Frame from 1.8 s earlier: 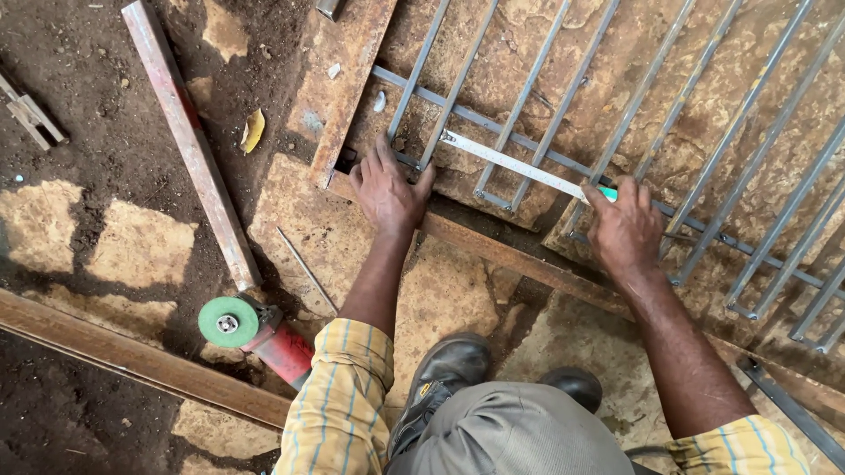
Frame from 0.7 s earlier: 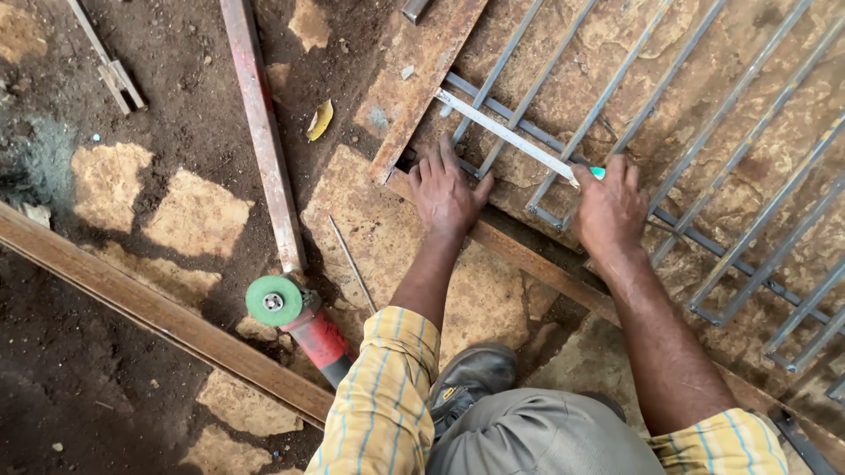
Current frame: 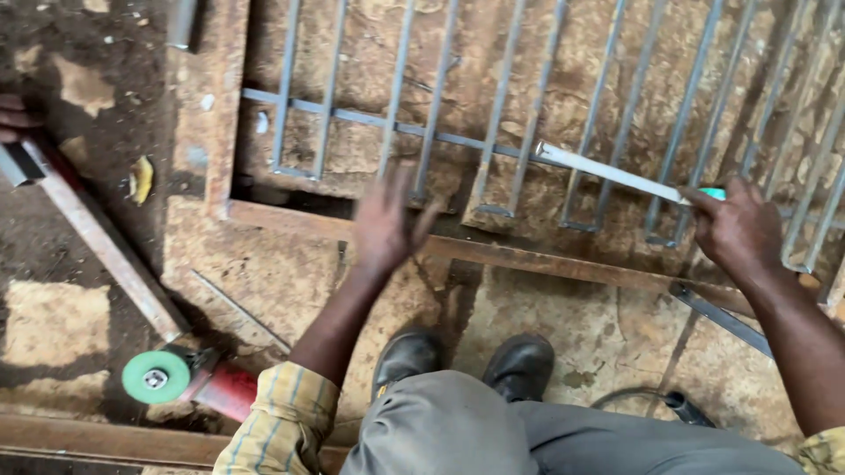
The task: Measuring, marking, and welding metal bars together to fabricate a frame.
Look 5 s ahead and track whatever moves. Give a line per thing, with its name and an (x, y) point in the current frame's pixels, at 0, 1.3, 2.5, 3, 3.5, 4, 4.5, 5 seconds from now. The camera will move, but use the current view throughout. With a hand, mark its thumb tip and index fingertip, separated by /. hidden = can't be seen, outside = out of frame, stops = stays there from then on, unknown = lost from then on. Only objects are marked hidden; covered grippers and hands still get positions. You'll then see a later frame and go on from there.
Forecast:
green and white tape measure: (713, 195) (665, 198) (580, 171) (579, 170) (563, 141) (505, 153) stops
left hand: (436, 202)/(399, 153) (479, 134)/(473, 130) (373, 113)/(373, 113) (369, 114)/(366, 111) (325, 176)/(240, 139) (326, 188)/(253, 163) stops
right hand: (700, 208)/(688, 195) (670, 217)/(644, 196) (589, 186)/(562, 173) (587, 184)/(561, 169) (566, 153)/(545, 142) (512, 172)/(488, 152) stops

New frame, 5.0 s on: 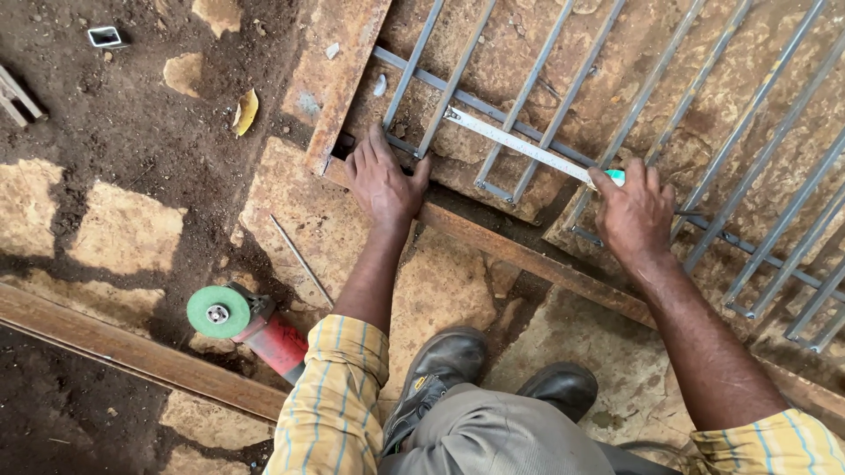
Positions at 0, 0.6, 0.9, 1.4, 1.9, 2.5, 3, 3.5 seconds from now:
green and white tape measure: (614, 178) (543, 145) (538, 143) (491, 241) (523, 48) (473, 13) (440, 2) (536, 21)
left hand: (427, 162)/(368, 121) (435, 161)/(364, 115) (435, 157)/(367, 116) (409, 161)/(348, 132) (281, 162)/(252, 151) (281, 166)/(251, 152) (277, 165)/(248, 153) (274, 163)/(243, 148)
right hand: (615, 195)/(595, 174) (544, 168)/(530, 142) (538, 162)/(524, 141) (487, 234)/(490, 213) (530, 76)/(503, 59) (484, 24)/(469, 34) (457, 15)/(443, 21) (544, 29)/(534, 38)

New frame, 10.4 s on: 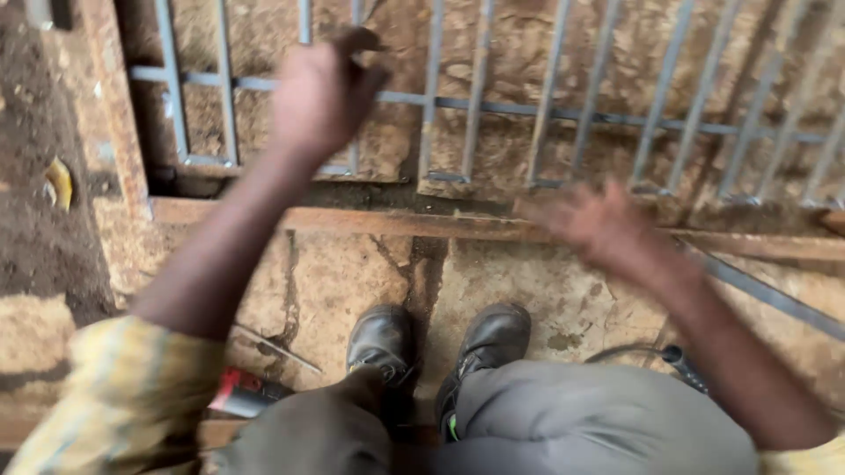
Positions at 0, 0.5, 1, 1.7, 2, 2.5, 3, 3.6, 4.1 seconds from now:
green and white tape measure: (473, 182) (508, 294) stops
black and blue welding electrode holder: (687, 369) (687, 369) (659, 316) (728, 314) (686, 329) (603, 315) (583, 306) (590, 313) (582, 314)
left hand: (390, 68)/(381, 45) outside (388, 188)/(372, 162) (409, 208)/(382, 158) (415, 225)/(384, 149) (421, 234)/(403, 148) (428, 231)/(407, 149) (432, 229)/(402, 146) (434, 222)/(408, 161)
right hand: (581, 230)/(518, 203) (632, 330)/(642, 328) (658, 303)/(639, 302) (727, 285)/(735, 276) (695, 298)/(639, 246) (551, 325)/(577, 278) (542, 329)/(556, 288) (543, 335)/(565, 287) (541, 328)/(565, 289)

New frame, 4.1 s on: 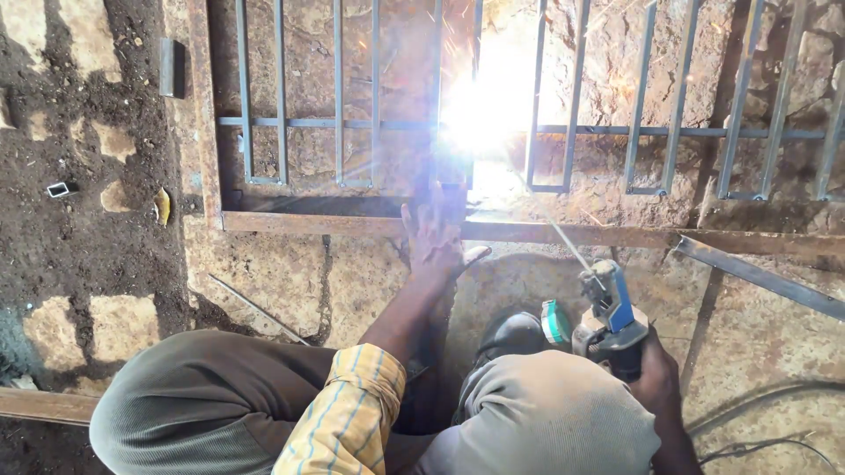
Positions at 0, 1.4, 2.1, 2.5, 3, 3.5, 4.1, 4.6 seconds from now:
black and blue welding electrode holder: (613, 325) (729, 265) (569, 280) (538, 271) (531, 265) (526, 267) (539, 243) (569, 238)
left hand: (486, 253)/(462, 197) (485, 249)/(459, 185) (396, 182)/(356, 156) (378, 183)/(331, 161) stops
right hand: (592, 359)/(618, 321) (713, 292)/(716, 268) (552, 325)/(572, 278) (524, 318)/(541, 278) (518, 311)/(536, 267) (513, 315)/(538, 263) (526, 301)/(555, 248) (561, 268)/(567, 231)

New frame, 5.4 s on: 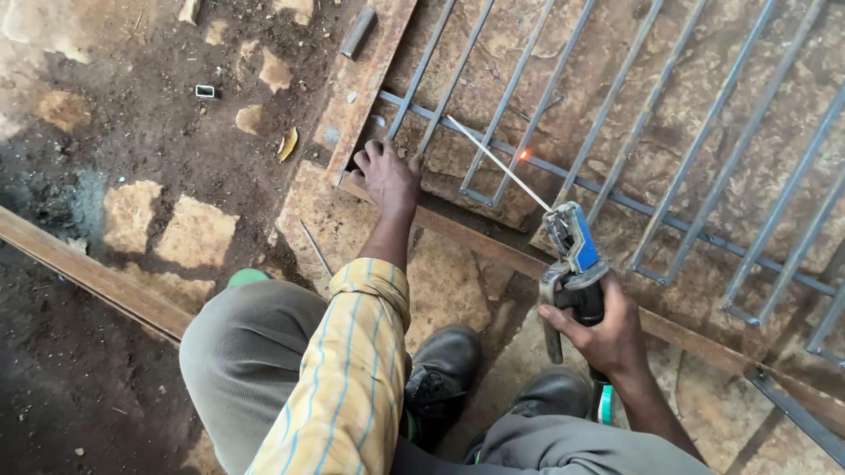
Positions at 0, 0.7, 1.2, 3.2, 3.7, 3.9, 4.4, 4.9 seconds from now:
green and white tape measure: (605, 404) (605, 404) (605, 404) hidden hidden hidden outside outside
black and blue welding electrode holder: (577, 267) (561, 266) (560, 262) hidden hidden hidden outside outside
left hand: (418, 164)/(386, 146) (422, 163)/(378, 125) (397, 166)/(387, 145) (254, 65)/(224, 40) (362, 251)/(361, 238) (389, 280)/(385, 247) (617, 212)/(633, 177) outside

